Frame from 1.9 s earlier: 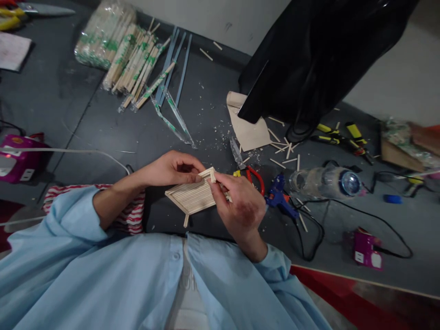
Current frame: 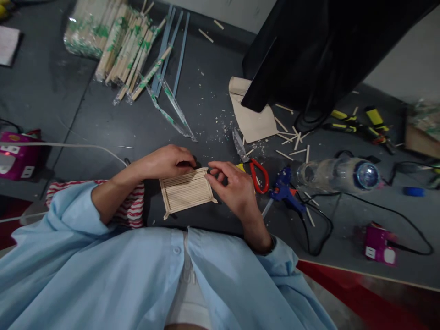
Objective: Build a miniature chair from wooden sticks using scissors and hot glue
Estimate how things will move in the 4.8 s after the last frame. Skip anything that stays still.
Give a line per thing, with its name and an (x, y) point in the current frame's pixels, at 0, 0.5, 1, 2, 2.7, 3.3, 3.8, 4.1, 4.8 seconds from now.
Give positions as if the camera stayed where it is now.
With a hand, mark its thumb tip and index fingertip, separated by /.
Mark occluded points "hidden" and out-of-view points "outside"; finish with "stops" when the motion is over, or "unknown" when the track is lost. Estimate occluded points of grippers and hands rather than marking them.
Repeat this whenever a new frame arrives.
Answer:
wooden stick chair seat with legs: (187, 192) (187, 192) (187, 192) (186, 190) (205, 180) (200, 181) stops
short wooden stick leg: hidden hidden hidden (186, 154) (187, 155) (198, 160) (189, 167) (183, 167) (182, 166)
left hand: (191, 167)/(196, 169) (189, 170)/(194, 171) (188, 170)/(194, 172) (181, 139)/(181, 140) (183, 152)/(185, 152) (199, 162)/(196, 157) (181, 141)/(183, 141) (177, 150)/(182, 151) (178, 149)/(183, 151)
right hand: (208, 174)/(207, 165) (204, 170)/(203, 166) (205, 169)/(203, 167) (204, 178)/(211, 183) (225, 175)/(229, 183) (201, 168)/(203, 152) (193, 166)/(190, 161) (185, 165)/(184, 162) (184, 166)/(183, 164)

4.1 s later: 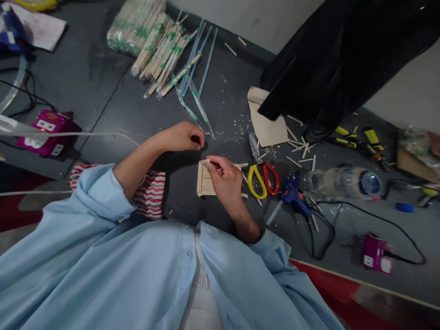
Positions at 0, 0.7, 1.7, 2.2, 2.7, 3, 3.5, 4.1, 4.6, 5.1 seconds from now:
wooden stick chair seat with legs: (212, 180) (212, 180) (212, 180) (212, 180) (216, 181) (223, 173) (228, 164) (240, 163) stops
short wooden stick leg: (205, 162) (203, 162) (203, 162) (203, 164) (209, 167) (225, 157) (228, 152) (232, 157) stops
left hand: (197, 147)/(202, 148) (198, 147)/(202, 149) (199, 147)/(202, 149) (198, 146)/(202, 149) (200, 144)/(204, 145) (212, 161)/(224, 157) (229, 164)/(237, 161) (228, 164)/(232, 163) (227, 164)/(229, 165) (228, 165)/(226, 167)
right hand: (207, 161)/(204, 159) (205, 162)/(202, 160) (203, 162)/(202, 161) (207, 165)/(208, 155) (220, 164)/(216, 164) (236, 156)/(231, 153) (234, 157)/(239, 144) (227, 162)/(229, 154) stops

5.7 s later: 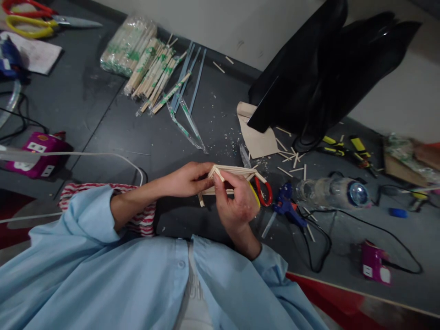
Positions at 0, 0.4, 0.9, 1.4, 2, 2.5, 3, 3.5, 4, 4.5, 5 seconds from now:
wooden stick chair seat with legs: (230, 177) (231, 176) (230, 176) (231, 176) (229, 173) (228, 158) (228, 161) (233, 165) (233, 165) (231, 164) (227, 157)
short wooden stick leg: (219, 174) (219, 174) (219, 174) (219, 174) (213, 167) (205, 149) (207, 153) (215, 163) (214, 164) (212, 160) (204, 151)
left hand: (218, 181)/(217, 182) (218, 180)/(215, 182) (218, 180)/(216, 181) (219, 180)/(217, 181) (222, 173)/(225, 172) (213, 155)/(218, 152) (218, 161)/(223, 155) (220, 171)/(221, 169) (219, 172)/(220, 170) (220, 170)/(222, 165) (215, 157)/(219, 152)
right hand: (216, 176)/(217, 172) (216, 175)/(217, 172) (216, 175)/(217, 172) (216, 175)/(217, 171) (216, 177)/(225, 165) (225, 183)/(218, 169) (221, 168)/(225, 157) (212, 166)/(214, 158) (212, 167)/(212, 161) (210, 168)/(221, 151) (220, 181)/(213, 177)

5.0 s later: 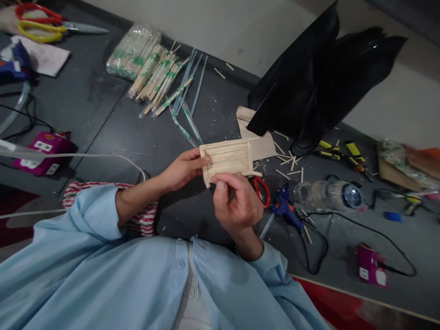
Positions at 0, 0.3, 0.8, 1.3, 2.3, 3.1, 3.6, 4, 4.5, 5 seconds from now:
wooden stick chair seat with legs: (227, 159) (221, 150) (219, 145) (220, 149) (232, 165) (235, 165) (234, 165) (225, 160) (218, 164) (222, 160)
short wooden stick leg: (204, 152) (195, 141) (192, 137) (194, 140) (214, 162) (214, 167) (213, 165) (201, 143) (201, 135) (202, 138)
left hand: (215, 158)/(219, 154) (206, 148)/(210, 144) (201, 144)/(205, 142) (205, 146)/(210, 144) (220, 170)/(222, 168) (216, 173)/(223, 170) (217, 170)/(221, 168) (210, 153)/(214, 152) (204, 144)/(209, 149) (206, 146)/(209, 146)
right hand: (220, 181)/(214, 177) (219, 190)/(212, 197) (144, 220)/(127, 196) (224, 173)/(226, 160) (211, 166)/(213, 158) (210, 170)/(212, 166) (210, 168)/(213, 161) (259, 171)/(267, 160) (259, 160)/(256, 155) (244, 165)/(241, 167)

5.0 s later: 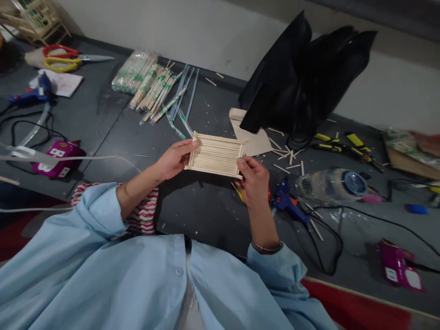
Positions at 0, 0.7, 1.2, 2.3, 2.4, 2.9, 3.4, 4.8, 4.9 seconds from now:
wooden stick chair seat with legs: (216, 156) (223, 150) (224, 149) (224, 149) (224, 150) (225, 149) (223, 152) (216, 165) (216, 170)
short wooden stick leg: (195, 137) (199, 150) (205, 159) (204, 158) (204, 157) (204, 157) (202, 153) hidden hidden
left hand: (199, 143)/(203, 145) (206, 153)/(211, 146) (207, 161)/(216, 147) (206, 162)/(217, 146) (206, 162)/(218, 147) (206, 162)/(217, 147) (207, 157)/(214, 147) (195, 143)/(205, 147) (200, 147)/(207, 149)
right hand: (236, 158)/(235, 161) (227, 167)/(230, 155) (202, 163)/(203, 154) (203, 164)/(202, 161) (203, 164)/(202, 161) (203, 165)/(202, 161) (206, 164)/(214, 151) (230, 151)/(227, 154) (226, 153)/(223, 155)

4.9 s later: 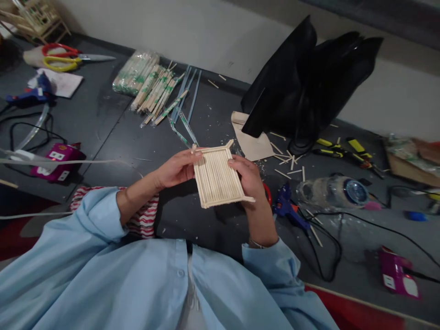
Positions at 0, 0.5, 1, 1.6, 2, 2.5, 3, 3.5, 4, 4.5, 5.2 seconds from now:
wooden stick chair seat with legs: (218, 176) (218, 162) (213, 148) (215, 169) (204, 143) (202, 142) (203, 141) (204, 140) (217, 148) (211, 165) (212, 169)
left hand: (202, 153)/(209, 154) (201, 149)/(206, 144) (195, 143)/(197, 131) (199, 149)/(212, 156) (195, 142)/(203, 135) (196, 144)/(202, 134) (197, 146)/(202, 135) (198, 146)/(202, 134) (209, 190)/(222, 158) (202, 156)/(208, 153) (206, 159)/(212, 158)
right hand: (228, 159)/(225, 160) (254, 143)/(237, 148) (264, 144)/(239, 145) (236, 154)/(233, 156) (268, 149)/(265, 146) (201, 174)/(200, 165) (201, 174)/(198, 169) (223, 159)/(222, 159) (233, 154)/(233, 160) (226, 161)/(230, 162) (230, 162)/(242, 149)

